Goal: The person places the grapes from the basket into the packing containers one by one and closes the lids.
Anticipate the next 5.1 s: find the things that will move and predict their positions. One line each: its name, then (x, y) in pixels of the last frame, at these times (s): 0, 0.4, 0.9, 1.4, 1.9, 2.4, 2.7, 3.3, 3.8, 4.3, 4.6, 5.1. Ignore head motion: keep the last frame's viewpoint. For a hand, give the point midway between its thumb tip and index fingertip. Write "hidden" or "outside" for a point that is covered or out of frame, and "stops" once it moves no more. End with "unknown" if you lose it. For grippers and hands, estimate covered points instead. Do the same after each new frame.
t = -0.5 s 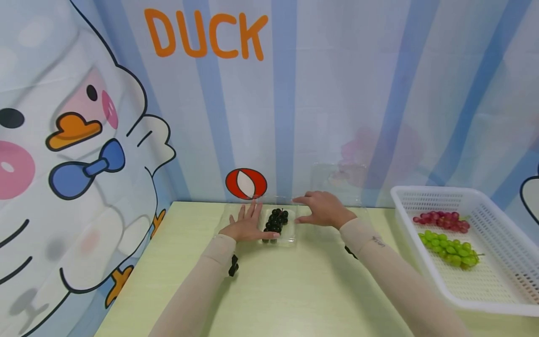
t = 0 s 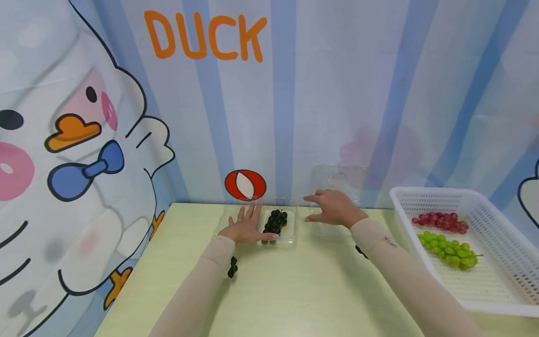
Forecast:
right hand: (301, 207) (311, 205) (325, 200) (336, 195) (347, 190) (355, 190) (362, 189) (375, 191) (386, 193) (398, 194) (402, 195) (408, 204)

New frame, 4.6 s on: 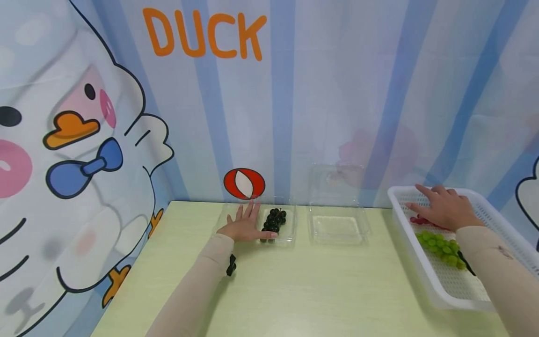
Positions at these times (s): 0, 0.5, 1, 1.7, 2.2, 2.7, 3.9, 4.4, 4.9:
red grape bunch: (426, 222) (426, 222) (426, 222) (426, 222) (420, 210) (419, 211) hidden (415, 210) (420, 210)
right hand: (400, 195) (406, 204) (407, 209) (414, 216) stops

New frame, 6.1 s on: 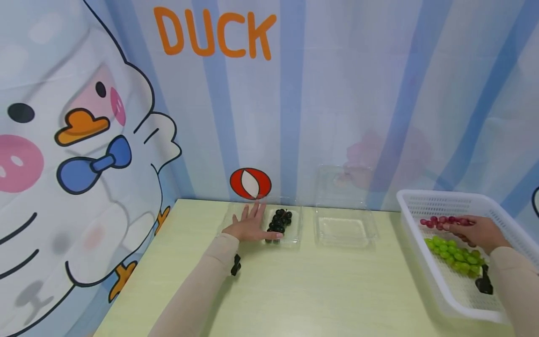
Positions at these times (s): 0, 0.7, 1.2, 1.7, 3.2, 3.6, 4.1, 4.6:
red grape bunch: (446, 222) (445, 217) (442, 212) (444, 210) (434, 203) (425, 198) (421, 198) (413, 196)
right hand: (431, 222) (432, 218) (431, 215) (433, 213) (422, 206) (416, 200) (412, 200) (406, 199)

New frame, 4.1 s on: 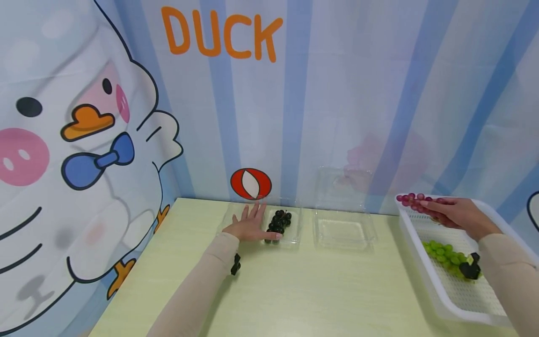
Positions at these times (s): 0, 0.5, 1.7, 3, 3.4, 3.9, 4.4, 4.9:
red grape bunch: (419, 201) (411, 199) (392, 195) (367, 193) (354, 193) (332, 196) (310, 202) (298, 209)
right hand: (410, 203) (404, 202) (387, 197) (365, 194) (353, 194) (334, 196) (314, 200) (299, 208)

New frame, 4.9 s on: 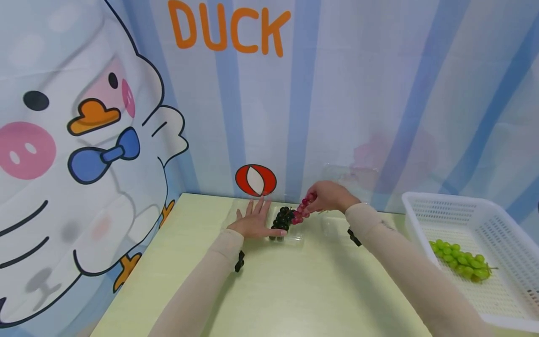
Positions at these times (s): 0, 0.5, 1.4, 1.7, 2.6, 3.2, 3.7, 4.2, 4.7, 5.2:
red grape bunch: (303, 208) (295, 217) (293, 222) (293, 224) (293, 226) (293, 230) (291, 234) (293, 225) stops
right hand: (304, 206) (293, 213) (289, 218) (293, 218) (292, 209) (285, 213) (282, 217) (288, 216) (288, 220) (290, 220)

